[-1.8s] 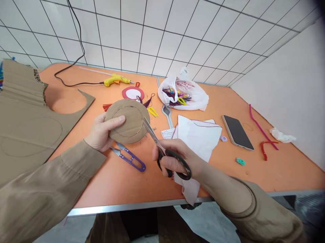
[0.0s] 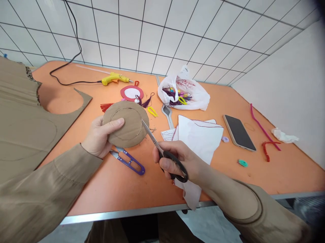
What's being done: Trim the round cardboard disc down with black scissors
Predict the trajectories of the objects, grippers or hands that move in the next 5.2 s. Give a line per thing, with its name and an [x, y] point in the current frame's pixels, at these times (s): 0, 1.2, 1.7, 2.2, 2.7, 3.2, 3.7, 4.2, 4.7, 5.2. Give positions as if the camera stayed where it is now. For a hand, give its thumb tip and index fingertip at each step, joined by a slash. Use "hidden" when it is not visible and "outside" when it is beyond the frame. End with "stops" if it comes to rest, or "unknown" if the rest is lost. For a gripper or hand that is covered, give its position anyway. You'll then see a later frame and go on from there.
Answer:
left hand: [127, 118]/[128, 114] [127, 118]/[129, 114] [129, 120]/[131, 116] [130, 121]/[131, 117] [128, 120]/[129, 116] [127, 118]/[127, 114] [122, 114]/[124, 110] [123, 116]/[125, 111] [123, 116]/[125, 111] [126, 118]/[127, 112]
right hand: [153, 168]/[159, 164] [158, 166]/[158, 165] [154, 173]/[159, 167] [153, 171]/[161, 165] [150, 171]/[158, 165] [150, 176]/[156, 164] [158, 180]/[152, 166] [161, 164]/[153, 160] [164, 166]/[155, 163] [154, 170]/[153, 161]

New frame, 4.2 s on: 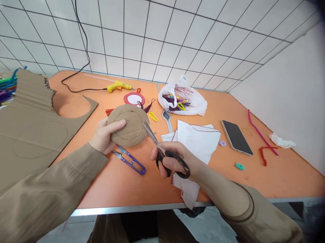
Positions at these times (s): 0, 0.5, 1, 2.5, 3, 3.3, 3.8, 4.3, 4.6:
right hand: [160, 161]/[153, 159] [162, 162]/[155, 162] [154, 167]/[153, 160] [157, 163]/[154, 161] [158, 161]/[153, 159] [155, 167]/[154, 160] [153, 169]/[155, 161] [152, 166]/[158, 161] [155, 165]/[155, 164]

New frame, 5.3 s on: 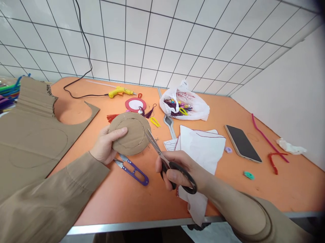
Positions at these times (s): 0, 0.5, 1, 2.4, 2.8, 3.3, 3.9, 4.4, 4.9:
left hand: [130, 127]/[132, 123] [133, 129]/[135, 126] [134, 130]/[135, 126] stops
right hand: [163, 175]/[159, 173] [158, 174]/[159, 170] [161, 178]/[159, 171] [156, 180]/[163, 173] [162, 177]/[161, 173] [160, 178]/[160, 172] [160, 180]/[163, 173] [158, 177]/[163, 172] [156, 179]/[164, 172]

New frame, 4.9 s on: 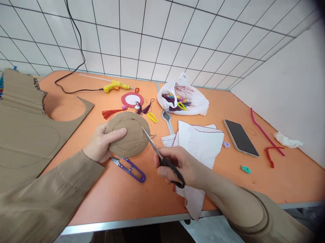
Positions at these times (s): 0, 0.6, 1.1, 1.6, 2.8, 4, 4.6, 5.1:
round cardboard disc: [127, 134] [124, 129] [126, 130] [126, 130] [137, 146] [138, 128] [127, 115] [126, 113]
black-handled scissors: [161, 157] [163, 156] [163, 158] [161, 157] [169, 132] [168, 123] [169, 132] [168, 137]
left hand: [130, 128]/[132, 124] [124, 123]/[126, 118] [126, 125]/[128, 120] [127, 125]/[129, 120] [139, 143]/[144, 136] [137, 128]/[139, 123] [129, 112]/[128, 107] [129, 114]/[126, 107]
right hand: [152, 177]/[160, 169] [160, 174]/[157, 169] [158, 176]/[156, 170] [154, 179]/[158, 170] [156, 138]/[155, 134] [155, 130]/[156, 127] [159, 139]/[155, 133] [165, 143]/[154, 145]

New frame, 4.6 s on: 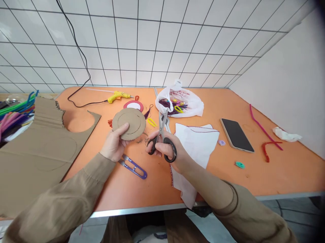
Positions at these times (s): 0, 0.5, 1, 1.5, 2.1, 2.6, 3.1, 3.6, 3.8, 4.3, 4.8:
black-handled scissors: [161, 137] [160, 142] [156, 150] [154, 150] stops
left hand: [130, 122]/[130, 117] [130, 123]/[128, 118] [128, 124]/[126, 115] [128, 123]/[125, 116] [133, 127]/[129, 120] [133, 129]/[129, 121] [132, 128]/[130, 122] stops
right hand: [154, 143]/[151, 138] [156, 146]/[151, 148] [158, 152]/[148, 159] [159, 153]/[148, 161] [151, 158]/[145, 159] [144, 161]/[146, 158] [141, 164]/[146, 160] [146, 163]/[146, 161] [148, 161]/[146, 161] [149, 160]/[148, 161] [149, 161]/[149, 162]

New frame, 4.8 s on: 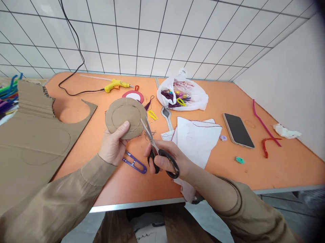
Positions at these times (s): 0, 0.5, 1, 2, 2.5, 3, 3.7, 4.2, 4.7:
left hand: [131, 120]/[126, 110] [131, 121]/[127, 113] [131, 121]/[127, 113] [133, 123]/[129, 115] [134, 124]/[129, 116] [134, 124]/[129, 118] [134, 125]/[130, 117] [134, 124]/[130, 115] [134, 125]/[129, 115]
right hand: [153, 160]/[150, 159] [154, 160]/[150, 158] [154, 160]/[151, 159] [145, 166]/[149, 156] [145, 165]/[149, 156] [148, 161]/[149, 157] [145, 164]/[151, 158] [149, 160]/[150, 156] [148, 160]/[152, 158]

